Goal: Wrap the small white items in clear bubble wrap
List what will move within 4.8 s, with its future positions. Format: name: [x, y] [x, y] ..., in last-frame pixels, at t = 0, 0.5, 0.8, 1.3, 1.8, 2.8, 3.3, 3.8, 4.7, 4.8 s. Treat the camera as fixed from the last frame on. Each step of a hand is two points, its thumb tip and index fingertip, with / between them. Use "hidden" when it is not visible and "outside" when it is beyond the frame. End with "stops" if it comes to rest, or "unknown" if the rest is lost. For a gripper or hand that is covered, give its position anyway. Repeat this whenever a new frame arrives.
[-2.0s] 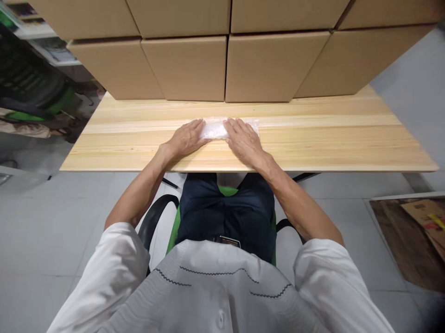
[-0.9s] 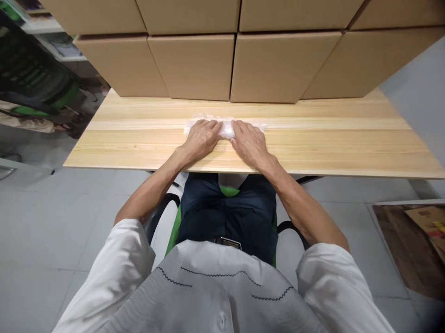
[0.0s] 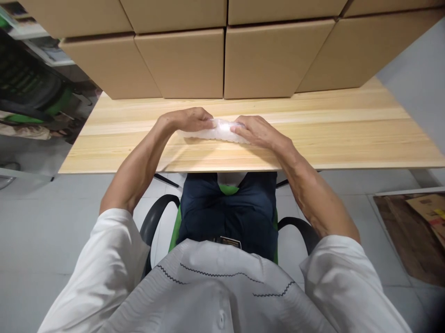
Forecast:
left hand: [214, 127]/[203, 131] [221, 129]/[224, 106] [232, 141]/[236, 114] [231, 139]/[233, 113] [233, 140]/[231, 122] [216, 134]/[212, 120] [210, 133]/[209, 118] [204, 130]/[205, 116] [193, 128]/[201, 117] [193, 128]/[202, 117]
right hand: [230, 128]/[234, 134] [232, 124]/[235, 127] [236, 122]/[237, 127] [236, 128]/[231, 120] [233, 134]/[230, 119] [236, 137]/[233, 116] stops

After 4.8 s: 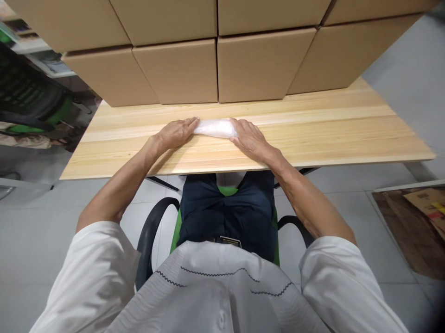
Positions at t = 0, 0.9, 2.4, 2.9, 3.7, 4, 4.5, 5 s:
clear bubble wrap sheet: [215, 128] [211, 128] [218, 127] [219, 125] [221, 120] [218, 121] [214, 128] [219, 126]
small white item: [222, 127] [223, 127] [223, 127] [223, 127] [222, 114] [218, 114] hidden hidden
left hand: [190, 132]/[199, 121] [176, 130]/[186, 115] [211, 133]/[214, 118] [211, 127]/[216, 120] [220, 113]/[220, 113] [216, 110]/[213, 113] [209, 105]/[209, 116] unknown
right hand: [232, 140]/[228, 119] [233, 139]/[228, 119] [230, 140]/[230, 119] [231, 142]/[230, 122] [225, 134]/[230, 108] [219, 128]/[226, 105] [217, 120]/[219, 110] [221, 115]/[220, 120]

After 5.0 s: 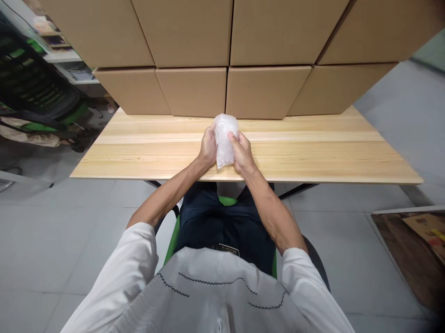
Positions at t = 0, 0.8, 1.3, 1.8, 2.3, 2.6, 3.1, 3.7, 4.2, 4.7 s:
clear bubble wrap sheet: [225, 139] [237, 143] [241, 147] [237, 150] [234, 152] [235, 151] [236, 139] [230, 141] stops
right hand: [229, 129]/[226, 133] [242, 132]/[236, 139] [243, 132]/[238, 141] [236, 143]/[232, 142] [229, 154]/[230, 149] [222, 151]/[224, 146] [222, 151]/[217, 136] [228, 147]/[224, 134] [230, 141]/[227, 133] [229, 135]/[224, 132]

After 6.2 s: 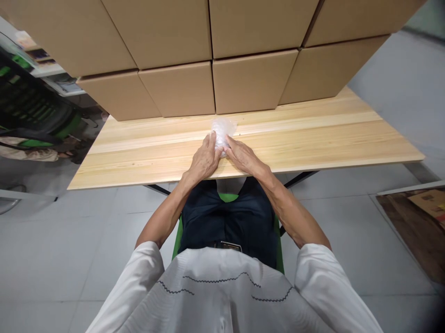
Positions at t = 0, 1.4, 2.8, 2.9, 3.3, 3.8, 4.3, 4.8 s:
left hand: [223, 147]/[215, 132] [213, 144]/[202, 125] [192, 124]/[195, 144] [203, 128]/[201, 139] [231, 150]/[221, 143] [239, 166]/[228, 164] [237, 146]/[227, 124] [215, 142]/[213, 125]

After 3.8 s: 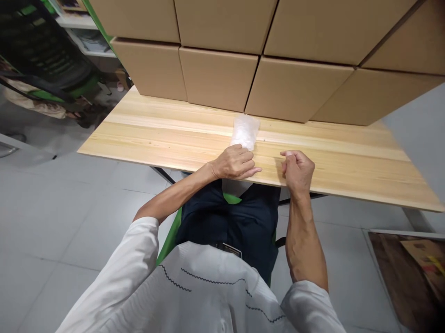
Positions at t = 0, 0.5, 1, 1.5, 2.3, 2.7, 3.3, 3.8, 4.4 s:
clear bubble wrap sheet: [244, 134] [248, 128] [250, 128] [256, 134] [255, 133] [257, 130] [259, 137] [258, 142] [270, 149]
small white item: hidden hidden hidden hidden hidden hidden [267, 137] [270, 137] [284, 136]
left hand: [258, 171]/[246, 166] [259, 150]/[254, 125] [237, 140]/[239, 122] [245, 128]/[243, 122] [242, 120]/[246, 124] [247, 121]/[250, 124] [244, 131]/[245, 129] [244, 156]/[247, 161] [240, 161]/[242, 165]
right hand: [288, 153]/[281, 155] [287, 151]/[280, 155] [287, 152]/[279, 154] [277, 151]/[269, 151] [250, 144]/[245, 136] [248, 142]/[246, 137] [271, 148]/[266, 142] [266, 154]/[270, 149] [305, 147]/[299, 147]

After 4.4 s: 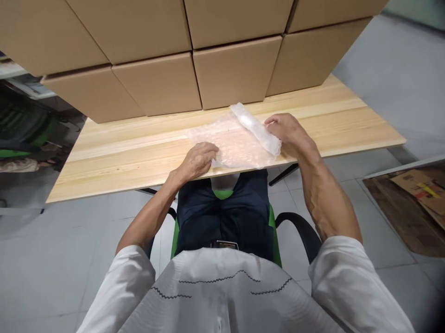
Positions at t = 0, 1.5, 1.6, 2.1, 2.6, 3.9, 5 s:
clear bubble wrap sheet: [235, 139] [241, 138] [241, 138] [244, 131] [247, 134] [246, 133] [249, 130]
small white item: [246, 121] [246, 121] [248, 120] [227, 148] hidden [231, 158] [236, 151]
left hand: [211, 159]/[215, 162] [208, 162]/[213, 164] [208, 164]/[213, 165] [215, 161]/[217, 163] [223, 152]/[223, 154] [228, 164]/[232, 152] [225, 150]/[227, 151]
right hand: [268, 126]/[264, 127] [245, 126]/[241, 122] [246, 126]/[242, 121] [226, 155]/[218, 143] unknown

